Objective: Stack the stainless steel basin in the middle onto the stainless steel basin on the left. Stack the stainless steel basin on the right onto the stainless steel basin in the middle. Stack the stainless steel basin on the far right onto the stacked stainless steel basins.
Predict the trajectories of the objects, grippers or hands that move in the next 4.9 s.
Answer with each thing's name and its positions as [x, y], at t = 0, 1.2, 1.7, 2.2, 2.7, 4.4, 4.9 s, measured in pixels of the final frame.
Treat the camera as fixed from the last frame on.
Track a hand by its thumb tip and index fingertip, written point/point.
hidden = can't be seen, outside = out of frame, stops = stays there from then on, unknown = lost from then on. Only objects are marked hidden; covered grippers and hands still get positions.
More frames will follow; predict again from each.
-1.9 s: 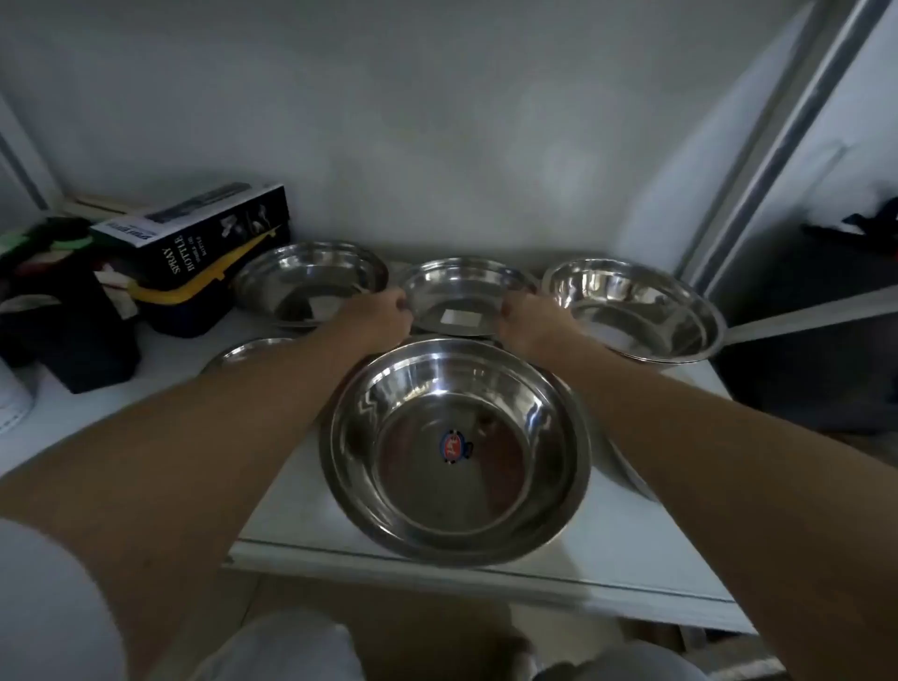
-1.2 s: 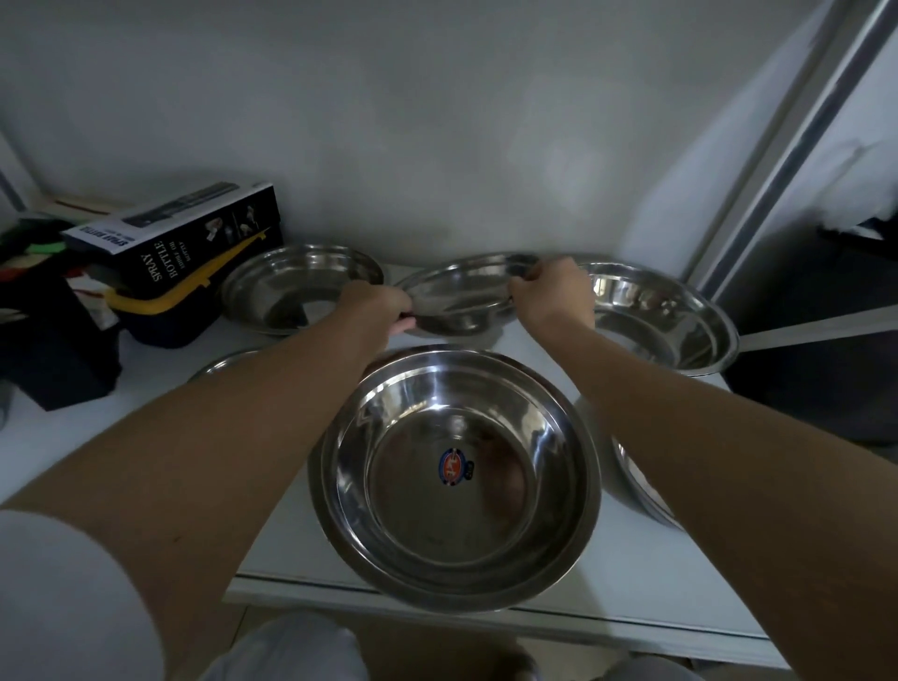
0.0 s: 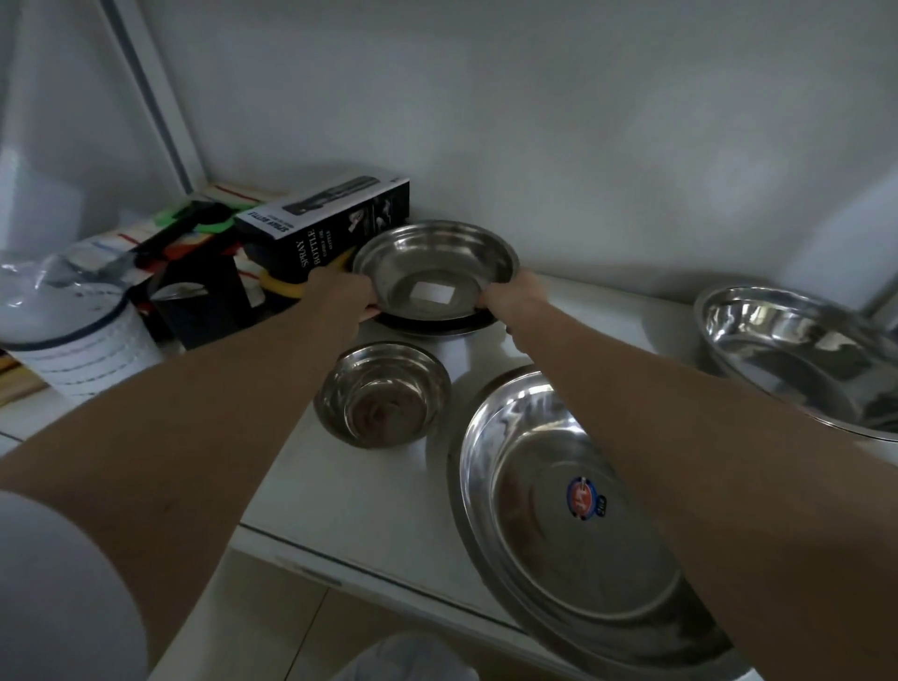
shallow steel basin with white label: [435, 272] [429, 281] [429, 281] [429, 281] [429, 281] [437, 287] [452, 279]
large deep steel basin: [803, 359] [813, 357] [758, 307] [670, 355] [604, 436] [588, 538] [588, 538]
left hand: [376, 289]/[359, 277] [686, 342]/[692, 337] [690, 264]/[656, 290] [567, 328]/[572, 338] [485, 413]/[494, 408] [385, 283]/[367, 286] [416, 288]/[407, 288]
right hand: [484, 298]/[492, 295] [761, 390]/[753, 362] [736, 347]/[729, 327] [784, 286]/[789, 269] [765, 451]/[771, 429] [496, 294]/[500, 284] [505, 293]/[514, 287]

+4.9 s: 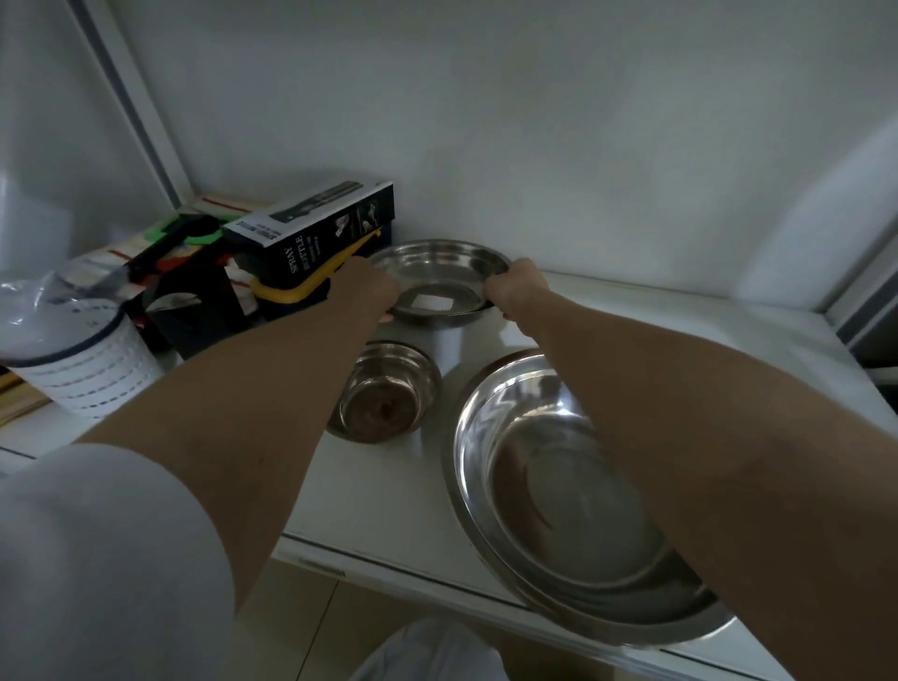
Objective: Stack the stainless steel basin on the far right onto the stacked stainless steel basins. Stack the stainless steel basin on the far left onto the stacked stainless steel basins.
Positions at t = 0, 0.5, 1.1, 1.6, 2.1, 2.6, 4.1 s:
shallow steel basin with white label: [438, 278] [543, 287] [565, 430] [562, 423] [499, 391] stops
medium shallow steel basin: [438, 315] [557, 372] hidden hidden hidden hidden hidden
small steel basin with red sticker: outside outside outside outside outside outside [610, 552]
left hand: [403, 289]/[395, 289] [471, 290]/[459, 296] [489, 418]/[480, 414] [501, 418]/[492, 364] [790, 420]/[774, 397] [788, 414]/[779, 411] [441, 367]/[446, 343]
right hand: [489, 289]/[499, 283] [671, 288]/[672, 293] [723, 459]/[724, 455] [735, 443]/[734, 424] outside outside [587, 391]/[575, 378]

